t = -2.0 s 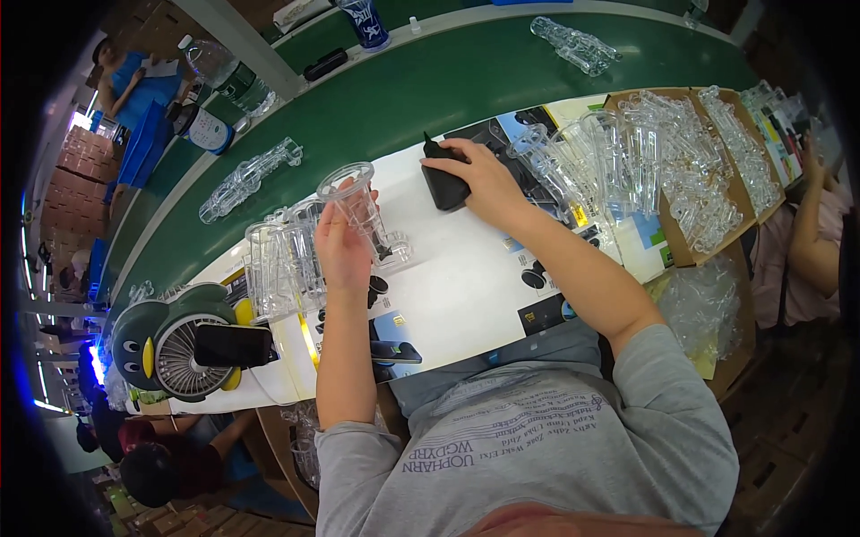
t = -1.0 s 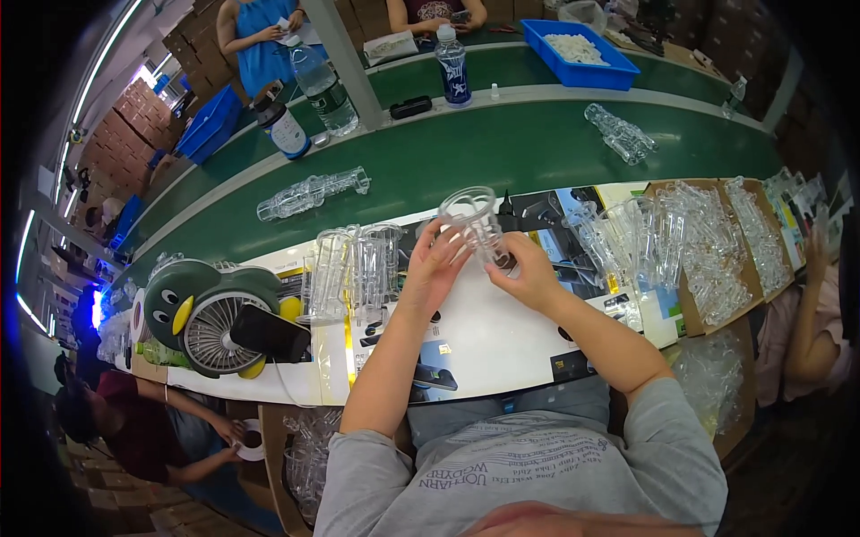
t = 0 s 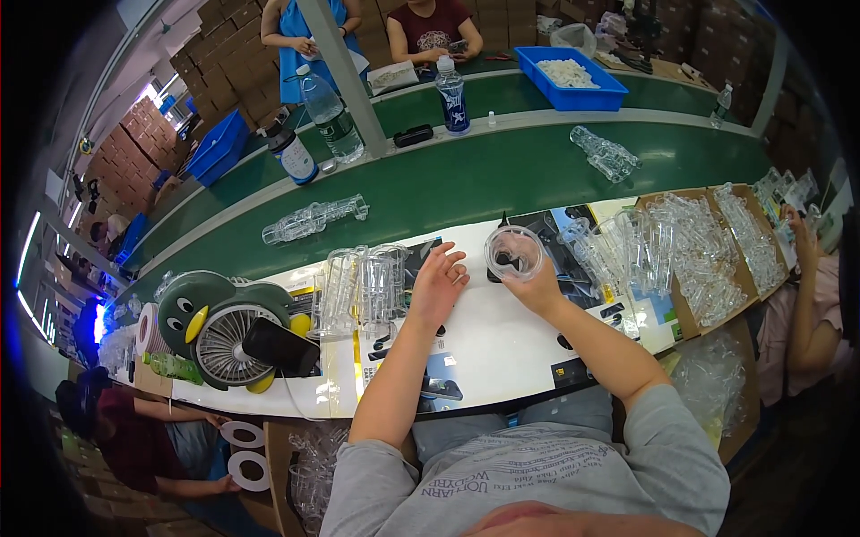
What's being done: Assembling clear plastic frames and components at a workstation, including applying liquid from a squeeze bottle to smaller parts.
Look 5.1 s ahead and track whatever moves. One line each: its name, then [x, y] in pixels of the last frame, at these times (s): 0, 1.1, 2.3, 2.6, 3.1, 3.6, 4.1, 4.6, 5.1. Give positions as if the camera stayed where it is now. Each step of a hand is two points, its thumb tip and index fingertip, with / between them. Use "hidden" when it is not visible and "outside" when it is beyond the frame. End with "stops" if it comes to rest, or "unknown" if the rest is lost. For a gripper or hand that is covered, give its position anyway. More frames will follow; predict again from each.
clear flanged plastic barrel: [515, 256] [513, 265] [620, 135] [616, 140] [598, 150] [556, 122] [513, 262] [474, 318] [505, 314]
clear plastic body with side tubes: [606, 156] [606, 156] [606, 156] [606, 156] [566, 145] [514, 105] [481, 212] [454, 244] [411, 239]
left hand: [441, 256]/[451, 245] [441, 257]/[451, 247] [443, 252]/[446, 274] [435, 250]/[433, 278] [438, 251]/[435, 283] [447, 252]/[439, 282] [449, 255]/[469, 249] [418, 251]/[451, 238] [380, 249]/[412, 227]
right hand: [504, 275]/[506, 246] [500, 272]/[507, 247] [607, 118]/[603, 120] [603, 127]/[607, 133] [591, 131]/[590, 138] [544, 110]/[541, 115] [497, 278]/[502, 248] [492, 319]/[476, 295] [500, 317]/[491, 288]

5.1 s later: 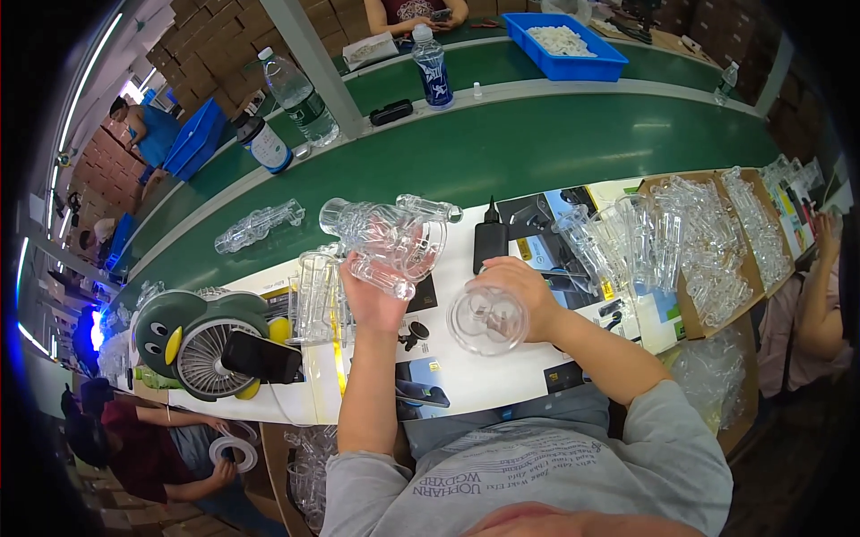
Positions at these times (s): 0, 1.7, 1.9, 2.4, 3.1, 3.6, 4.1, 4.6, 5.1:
clear flanged plastic barrel: [492, 318] [485, 283] stops
clear plastic body with side tubes: [386, 235] [383, 236] [394, 239] [396, 239] [398, 239] stops
left hand: [352, 249]/[387, 221] [386, 257]/[367, 223] [396, 263]/[375, 223] unknown
right hand: [486, 320]/[476, 292] [481, 307]/[486, 269] [481, 312]/[483, 274] [481, 314]/[482, 276] unknown

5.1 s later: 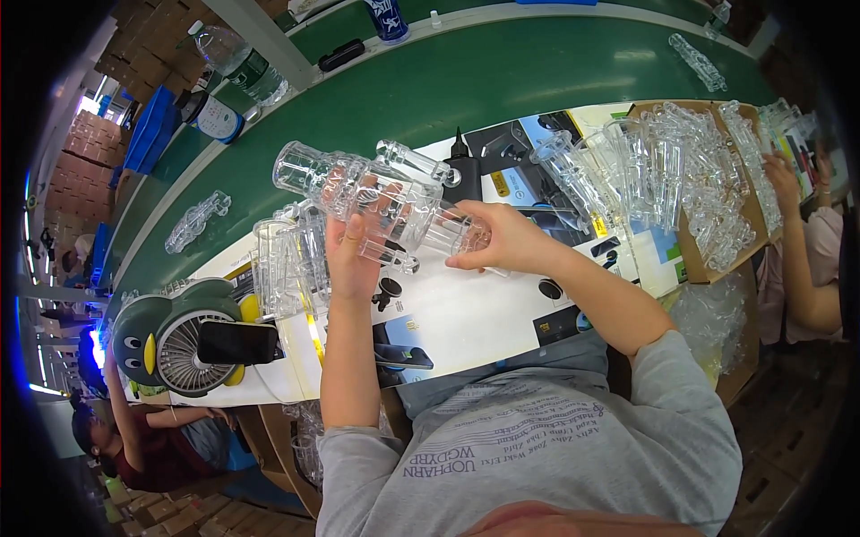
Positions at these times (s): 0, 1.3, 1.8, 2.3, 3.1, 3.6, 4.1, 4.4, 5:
clear flanged plastic barrel: [457, 234] [442, 287] [439, 291] [434, 186] [418, 86] [396, 96] stops
clear plastic body with side tubes: [360, 192] [347, 247] [344, 249] [338, 157] [353, 116] [317, 140] stops
clear flanged plastic barrel: hidden hidden hidden hidden hidden hidden [632, 171] [636, 175] [434, 233]
left hand: [355, 217]/[344, 175] [276, 237]/[314, 194] [274, 244]/[310, 199] [326, 211]/[335, 188] [369, 205]/[374, 186] [370, 198]/[376, 183] [377, 201]/[377, 186] [374, 198]/[376, 185] [437, 242]/[449, 196]
right hand: [455, 265]/[449, 221] [446, 315]/[430, 271] [439, 319]/[425, 275] [492, 188]/[487, 130] [462, 91]/[442, 68] [530, 71]/[508, 45] [624, 132]/[633, 114] [625, 135]/[627, 136] [438, 199]/[435, 184]

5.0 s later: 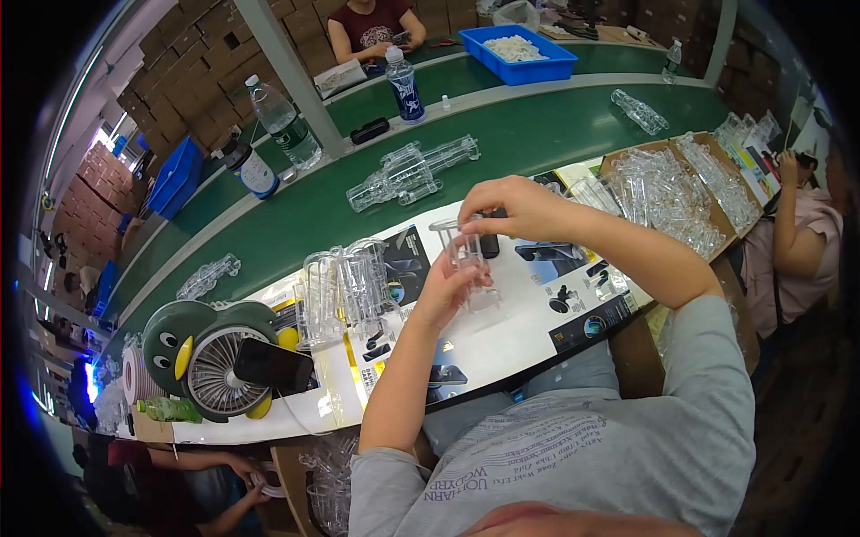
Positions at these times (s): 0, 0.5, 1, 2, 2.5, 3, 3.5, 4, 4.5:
black squeeze bottle: [486, 235] [481, 232] [481, 233] [507, 194] [519, 204] [521, 191] [527, 196] [532, 213] [527, 217]
clear flanged plastic barrel: [466, 262] [427, 244] [432, 248] [431, 255] [437, 256] [436, 252] [427, 250] stops
left hand: [471, 266]/[474, 236] [429, 242]/[427, 227] [438, 243]/[432, 226] [458, 262]/[434, 240] [464, 264]/[437, 242] [459, 253]/[434, 231] [457, 254]/[435, 233] [450, 251]/[421, 230] [449, 250]/[418, 230]
right hand: [474, 227]/[469, 219] [490, 222]/[470, 222] [486, 225]/[468, 221] [507, 189]/[499, 184] [525, 183]/[509, 197] [524, 179]/[519, 203] [522, 193]/[514, 197] [519, 218]/[518, 202] [514, 224]/[514, 205]

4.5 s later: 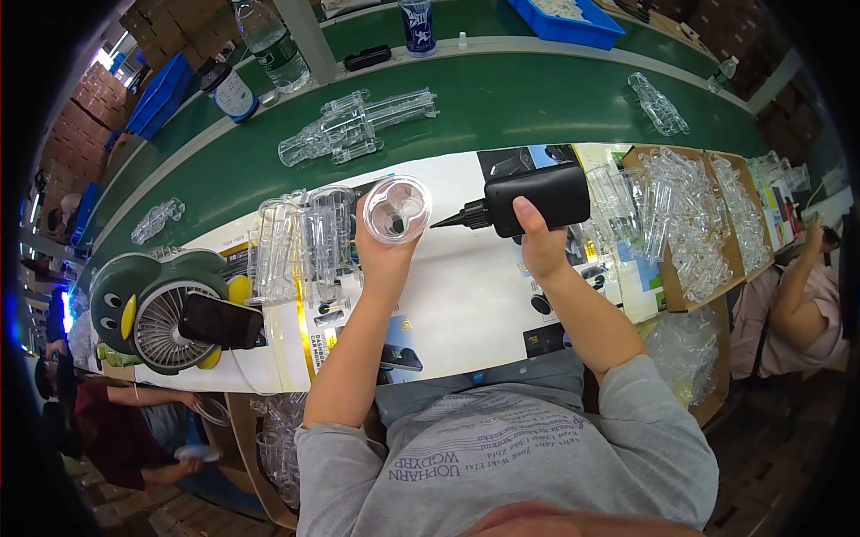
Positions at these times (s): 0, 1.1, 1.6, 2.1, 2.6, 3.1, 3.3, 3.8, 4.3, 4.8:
black squeeze bottle: [531, 201] [544, 197] [544, 196] [529, 196] [528, 194] [533, 191] [535, 188] [538, 187] [542, 183] [547, 180]
clear flanged plastic barrel: [396, 212] [412, 210] [412, 213] [397, 217] [395, 220] [397, 223] [398, 222] [402, 224] [405, 226] [414, 226]
right hand: [512, 205]/[517, 180] [529, 198]/[529, 175] [527, 195]/[530, 171] [513, 199]/[518, 174] [512, 195]/[515, 176] [518, 189]/[520, 174] [518, 189]/[521, 172] [523, 185]/[524, 169] [523, 184]/[529, 162] [531, 177]/[532, 167]

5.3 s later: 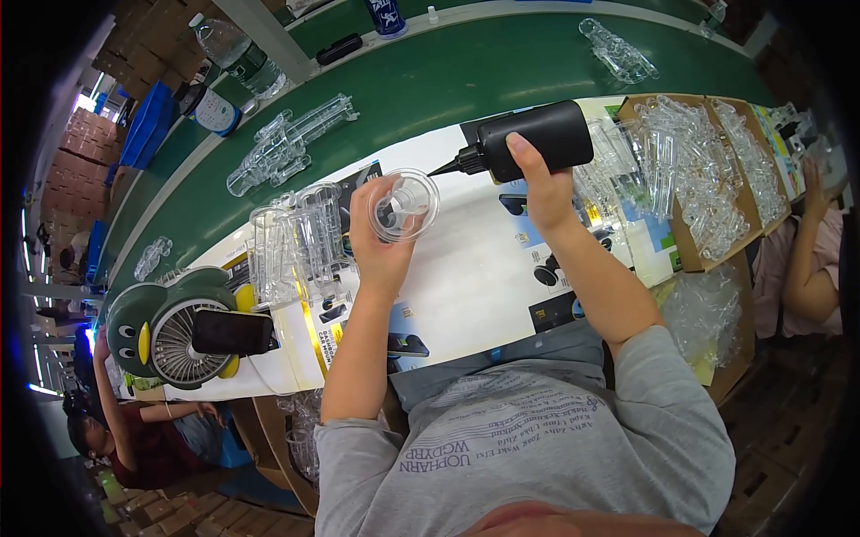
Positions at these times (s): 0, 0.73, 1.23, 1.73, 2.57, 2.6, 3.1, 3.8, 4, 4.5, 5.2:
clear flanged plastic barrel: [402, 208] [400, 199] [398, 193] [399, 198] [411, 212] [411, 212] [414, 226] [422, 250] [428, 257] [433, 268] [437, 279]
left hand: [420, 212]/[396, 181] [413, 210]/[378, 179] [399, 203]/[380, 171] [388, 201]/[380, 171] [394, 207]/[394, 181] [395, 207]/[395, 181] [398, 216]/[410, 190] [414, 237]/[427, 215] [418, 246]/[431, 224] [427, 255]/[444, 236] [439, 261]/[456, 252]
right hand: [512, 142]/[512, 131] [513, 131]/[512, 118] [509, 134]/[510, 121] [506, 135]/[509, 120] [515, 131]/[514, 118] [516, 130]/[514, 117] [517, 131]/[515, 119] [514, 139]/[509, 124] [512, 139]/[506, 133] [506, 152]/[502, 136] [502, 162]/[499, 147]

